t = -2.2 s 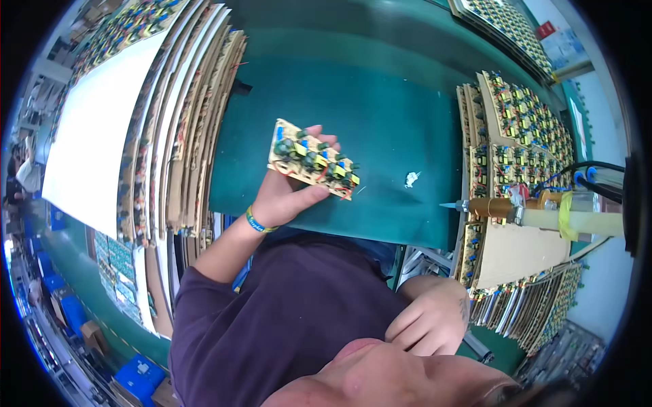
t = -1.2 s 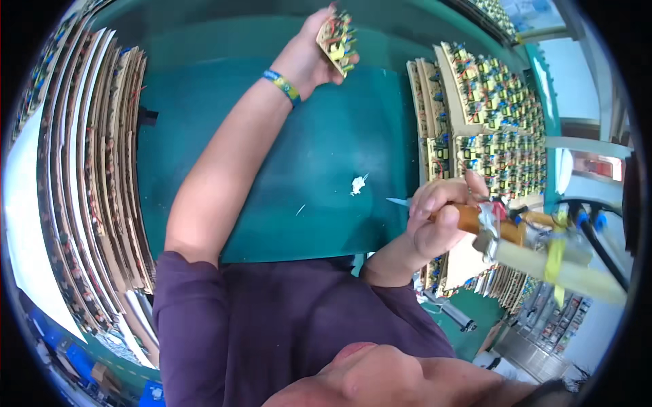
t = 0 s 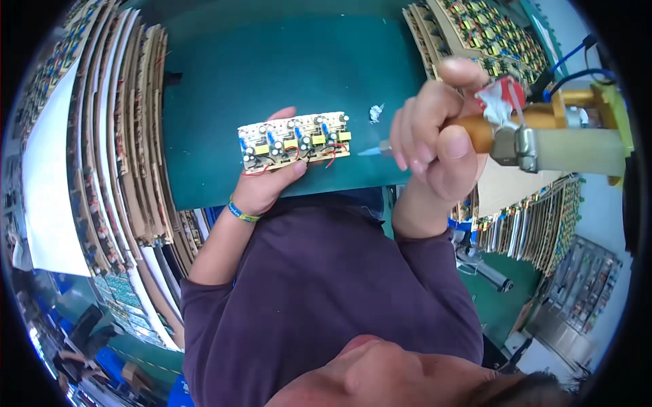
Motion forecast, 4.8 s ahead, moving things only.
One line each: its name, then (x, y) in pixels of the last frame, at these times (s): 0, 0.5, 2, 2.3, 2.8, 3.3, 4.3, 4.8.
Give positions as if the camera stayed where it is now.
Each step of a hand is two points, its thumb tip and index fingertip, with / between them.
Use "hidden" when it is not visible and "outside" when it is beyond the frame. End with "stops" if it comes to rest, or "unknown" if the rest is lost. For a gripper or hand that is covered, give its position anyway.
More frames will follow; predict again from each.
beige circuit board with yellow components: (294, 140) (297, 146) (323, 154) (325, 157) (329, 158) (336, 160) stops
gold glue dispenser with blue tip: (477, 134) (424, 100) (389, 129) (380, 135) (379, 137) (355, 140) (368, 143) (358, 143)
left hand: (305, 162)/(290, 110) (307, 168)/(298, 115) (337, 176)/(327, 124) (338, 180)/(331, 128) (341, 180)/(334, 128) (348, 181)/(344, 134) stops
right hand: (460, 137)/(443, 49) (433, 120)/(403, 29) (436, 155)/(387, 43) (426, 161)/(385, 52) (438, 176)/(391, 42) (430, 177)/(383, 29) (420, 181)/(373, 66) (424, 174)/(379, 42)

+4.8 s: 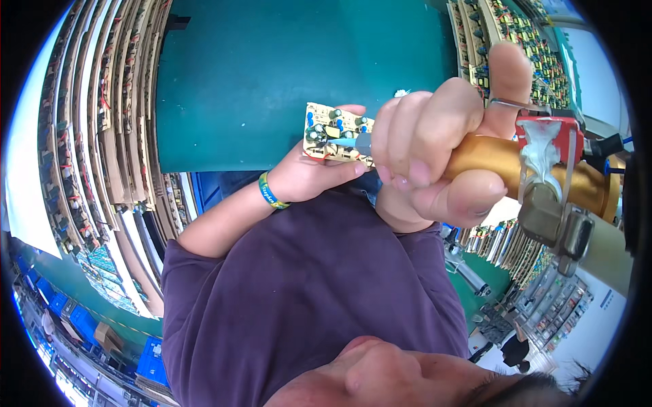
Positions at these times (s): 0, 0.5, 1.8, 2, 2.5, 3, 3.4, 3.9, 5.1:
beige circuit board with yellow components: (350, 136) (345, 135) (336, 131) (337, 131) (336, 132) (330, 129) (327, 129) (326, 129) (325, 138)
gold glue dispenser with blue tip: (495, 165) (502, 161) (513, 163) (514, 160) (515, 165) (529, 159) (524, 161) hidden (526, 150)
left hand: (362, 168)/(364, 113) (359, 164)/(357, 105) (349, 156)/(346, 97) (348, 158)/(346, 99) (345, 159)/(344, 98) (342, 154)/(339, 96) (336, 155)/(331, 94) (335, 154)/(330, 92) (333, 163)/(336, 103)
right hand: (512, 204)/(491, 37) (513, 195)/(495, 58) (513, 182)/(487, 73) (521, 185)/(497, 79) (521, 189)/(497, 88) (551, 197)/(537, 65) (532, 187)/(522, 87) unknown

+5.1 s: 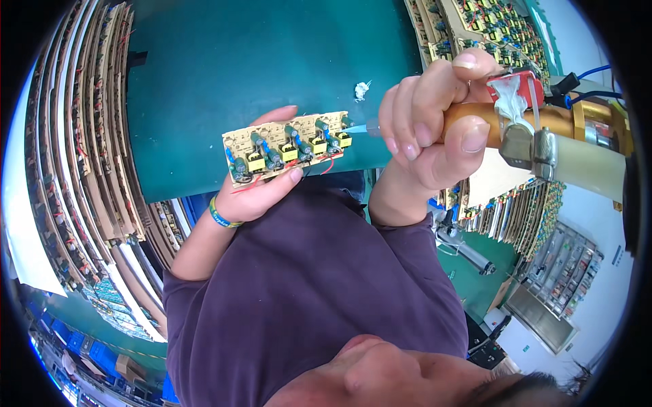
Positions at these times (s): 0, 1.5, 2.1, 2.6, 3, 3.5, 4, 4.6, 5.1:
beige circuit board with yellow components: (286, 148) hidden (317, 146) (319, 147) (322, 147) (326, 148) (325, 150) (285, 138) (42, 261)
gold glue dispenser with blue tip: (481, 123) (472, 132) (459, 135) (460, 141) (468, 144) (444, 148) (449, 149) (449, 92) (458, 71)
right hand: (491, 143)/(458, 41) (481, 158)/(443, 49) (474, 165)/(425, 29) (471, 168)/(429, 57) (485, 179)/(434, 23) (463, 209)/(400, 32) (468, 200)/(405, 36) (482, 76)/outside (456, 67)/(453, 2)

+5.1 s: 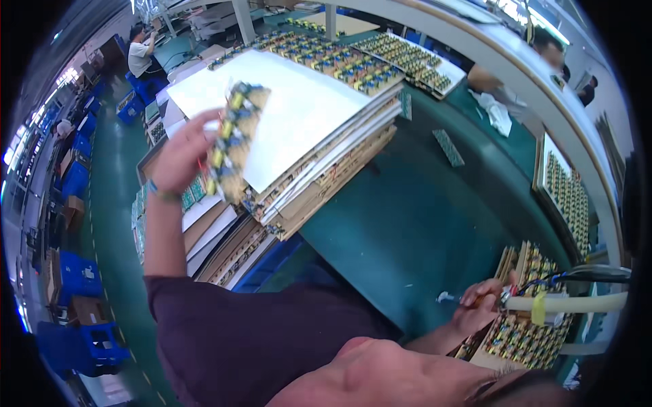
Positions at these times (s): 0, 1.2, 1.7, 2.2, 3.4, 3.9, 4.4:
beige circuit board with yellow components: (234, 140) (237, 61) (244, 55) (225, 61) (266, 55) (266, 55) hidden
gold glue dispenser with blue tip: (493, 302) (498, 293) (498, 295) (500, 295) (492, 312) (495, 309) (482, 310)
beige circuit board with yellow components: (448, 148) (448, 148) (448, 148) (448, 148) (477, 175) (494, 233) (423, 261)
left hand: (213, 131)/(226, 111) (238, 66)/(235, 49) (235, 64)/(240, 45) (227, 44)/(225, 36) (469, 180)/(485, 176) (477, 247)/(495, 223) (407, 274)/(416, 243)
right hand: (492, 298)/(513, 270) (503, 287)/(515, 270) (501, 289)/(513, 269) (497, 291)/(510, 269) (493, 297)/(511, 283) (489, 297)/(506, 278) (480, 309)/(493, 277)

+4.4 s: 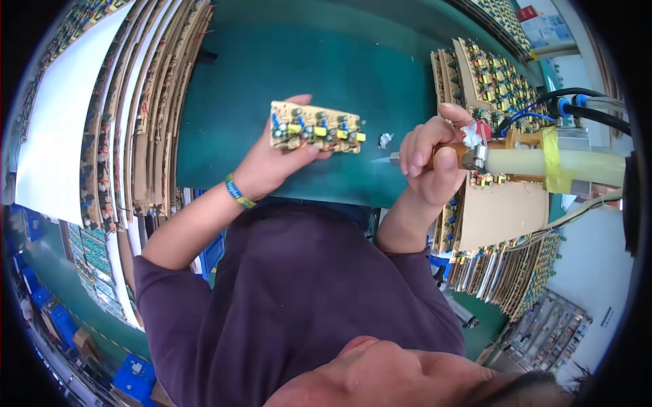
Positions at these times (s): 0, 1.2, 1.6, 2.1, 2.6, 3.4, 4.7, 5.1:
gold glue dispenser with blue tip: (456, 156) (465, 168) (468, 169) (467, 169) (457, 172) (450, 173) (449, 176) (458, 171)
beige circuit board with yellow components: (317, 128) (324, 154) (326, 155) (328, 156) (336, 160) (341, 165) (345, 169) (349, 168)
left hand: (318, 147)/(308, 101) (317, 174)/(312, 124) unknown
right hand: (454, 158)/(446, 99) (461, 175)/(445, 108) (463, 174)/(445, 119) (462, 180)/(451, 100) (456, 189)/(439, 123) (455, 194)/(439, 90) (453, 196)/(433, 100) (470, 201)/(450, 83)

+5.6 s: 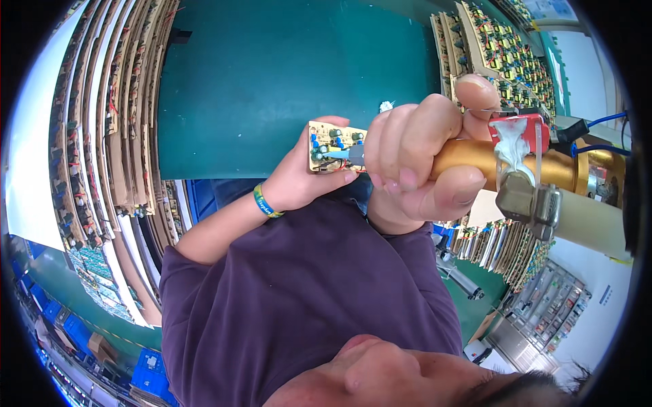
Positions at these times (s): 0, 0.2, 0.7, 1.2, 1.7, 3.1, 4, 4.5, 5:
gold glue dispenser with blue tip: (476, 164) (474, 165) (487, 159) (467, 159) (471, 162) (479, 154) (489, 149) (489, 151) (499, 141)
beige circuit board with yellow components: (349, 149) (349, 149) (346, 145) (344, 144) (345, 146) hidden (333, 134) (332, 135) (322, 128)
right hand: (481, 194)/(454, 55) (481, 203)/(449, 78) (510, 199)/(483, 49) (477, 210)/(447, 79) (480, 194)/(445, 70) (484, 181)/(459, 86) (496, 171)/(472, 76) (499, 173)/(469, 77) (520, 158)/(501, 58)

